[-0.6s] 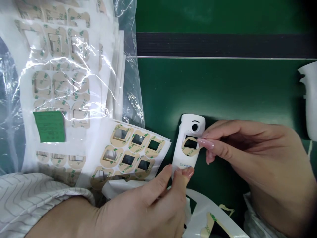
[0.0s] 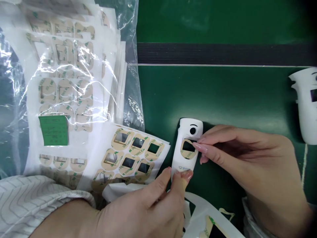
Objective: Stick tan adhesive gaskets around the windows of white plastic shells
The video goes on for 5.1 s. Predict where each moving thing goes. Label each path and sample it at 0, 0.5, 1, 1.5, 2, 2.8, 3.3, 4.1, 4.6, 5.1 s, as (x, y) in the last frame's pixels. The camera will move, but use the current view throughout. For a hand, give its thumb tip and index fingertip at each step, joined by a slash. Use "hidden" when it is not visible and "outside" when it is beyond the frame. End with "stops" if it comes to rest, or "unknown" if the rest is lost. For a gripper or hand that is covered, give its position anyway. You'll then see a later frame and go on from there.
white gasket backing sheet: (208, 219) (208, 219) (208, 219) (208, 219) (208, 219) (133, 147) (142, 165) (168, 220) outside hidden
left hand: (173, 219)/(180, 197) (179, 212)/(187, 190) (184, 210)/(188, 189) (183, 204)/(186, 189) (183, 203)/(187, 189) (160, 164)/(160, 157) unknown
right hand: (197, 146)/(202, 144) (197, 151)/(203, 145) (198, 146)/(200, 144) (208, 133)/(211, 124) (198, 138)/(213, 134) unknown

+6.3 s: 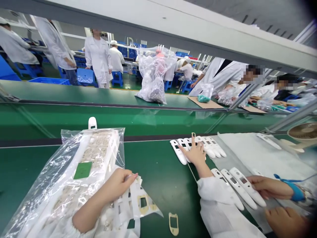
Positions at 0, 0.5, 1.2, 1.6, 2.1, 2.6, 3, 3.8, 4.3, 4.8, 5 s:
white gasket backing sheet: (138, 202) (136, 203) (123, 218) stops
tan adhesive gasket: (194, 136) (175, 139) (149, 141) (149, 140) (150, 143) (136, 160) (133, 163) (134, 160) (130, 159) (130, 161) (130, 162)
white plastic shell: (178, 151) (159, 159) (145, 168) (136, 168) (135, 174) (136, 174) (138, 174) (133, 168) (127, 162) stops
white plastic shell: (184, 147) (166, 149) (149, 153) (147, 158) (145, 167) stops
white plastic shell: (190, 143) (174, 146) (158, 151) (154, 175) (154, 179) stops
white plastic shell: (200, 142) (181, 146) (166, 150) (166, 158) (162, 172) stops
left hand: (140, 174)/(126, 184) (139, 177)/(134, 179) (144, 196)/(143, 198) (133, 185)/(133, 189) (134, 203)/(134, 200) (134, 196)/(134, 199) (134, 195)/(138, 197) (131, 184)/(131, 186) (125, 161)/(126, 163) (126, 163)/(126, 165) (126, 164)/(126, 166)
right hand: (186, 145)/(191, 140) (166, 153)/(172, 145) (147, 160)/(150, 147) (146, 161)/(148, 146) (151, 161)/(149, 147) (135, 154)/(140, 158) (136, 157)/(137, 160) (139, 156)/(138, 156) (137, 156)/(133, 155) (136, 157)/(135, 155) (135, 158)/(135, 158)

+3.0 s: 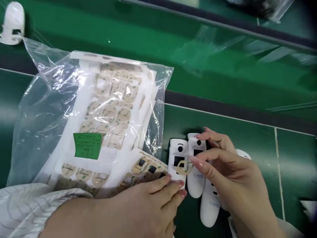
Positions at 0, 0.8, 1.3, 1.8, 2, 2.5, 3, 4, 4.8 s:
tan adhesive gasket: (184, 167) (186, 161) (186, 170) (184, 171) (183, 172) (193, 181) (193, 170) (179, 165) (179, 165)
white plastic shell: (177, 165) (176, 165) (178, 174) (178, 174) (178, 174) (178, 174) (178, 174) (177, 170) (177, 169)
left hand: (177, 227)/(178, 215) (181, 228)/(177, 221) (172, 169)/(174, 175) (171, 171)/(172, 179) (172, 173)/(173, 181) (175, 166)/(181, 171) (173, 178)/(170, 195) (179, 219)/(180, 188) (180, 217)/(180, 186)
right hand: (194, 158)/(194, 163) (204, 159)/(201, 159) (209, 170)/(202, 168) (201, 167)/(199, 164) (197, 167)/(200, 171) (214, 204)/(224, 206) (206, 165)/(209, 167) (184, 154)/(189, 157) (185, 155)/(189, 154)

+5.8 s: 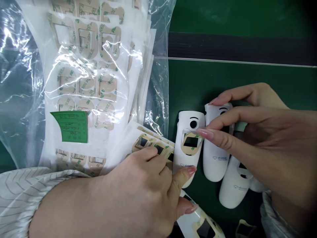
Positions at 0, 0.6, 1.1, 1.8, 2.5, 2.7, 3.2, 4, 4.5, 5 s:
white gasket backing sheet: (197, 221) (197, 221) (197, 221) (197, 221) (197, 221) (197, 221) (197, 221) (197, 221) outside hidden
tan adhesive gasket: (191, 142) (191, 143) (191, 141) (193, 141) (194, 139) (194, 140) (194, 139) (236, 132) hidden hidden
left hand: (192, 203)/(192, 169) (199, 200)/(191, 173) (195, 202)/(192, 170) (193, 197)/(193, 166) (190, 188)/(194, 164) (193, 192)/(197, 166) (188, 191)/(194, 163) (206, 230)/(203, 185) (185, 199)/(193, 214) unknown
right hand: (199, 131)/(206, 128) (198, 130)/(204, 130) (200, 128)/(203, 133) (201, 126)/(203, 132) (206, 122)/(214, 124) (202, 126)/(221, 113) (201, 125)/(209, 109) (235, 124)/(256, 111) unknown

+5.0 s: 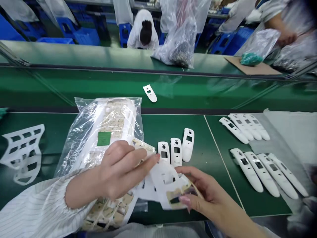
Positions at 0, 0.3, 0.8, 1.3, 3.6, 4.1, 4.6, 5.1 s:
white gasket backing sheet: (163, 184) (169, 177) outside outside (167, 212) (166, 212) (166, 213) (174, 218)
left hand: (141, 159)/(159, 158) (158, 212)/(171, 191) outside outside (164, 217)/(161, 203) unknown
right hand: (181, 195)/(171, 172) (180, 207)/(181, 191) outside/(202, 225) outside unknown

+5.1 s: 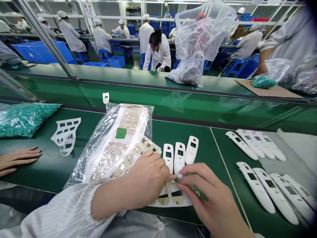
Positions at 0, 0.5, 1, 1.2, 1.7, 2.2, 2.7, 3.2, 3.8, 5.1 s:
white gasket backing sheet: (171, 192) (177, 181) (183, 184) (184, 187) (187, 197) (183, 195) (184, 192) (184, 191) (177, 188) (173, 191)
tan adhesive gasket: hidden hidden (187, 188) (187, 191) (186, 189) (185, 190) (188, 198) (186, 198) (181, 191) (176, 187)
left hand: (171, 173)/(163, 181) (177, 174)/(167, 179) (180, 192)/(178, 184) (180, 195)/(179, 186) (182, 203)/(182, 190) (170, 191)/(177, 192) (175, 190)/(178, 192) (175, 188)/(177, 190) (174, 173)/(170, 184) (173, 175)/(167, 186)
right hand: (185, 181)/(182, 188) (186, 176)/(181, 173) (192, 188)/(190, 191) (193, 194)/(189, 192) (196, 198)/(190, 197) (195, 204)/(190, 203) (198, 203)/(192, 198) (196, 197)/(191, 202) (193, 201)/(185, 200) (186, 189)/(181, 180)

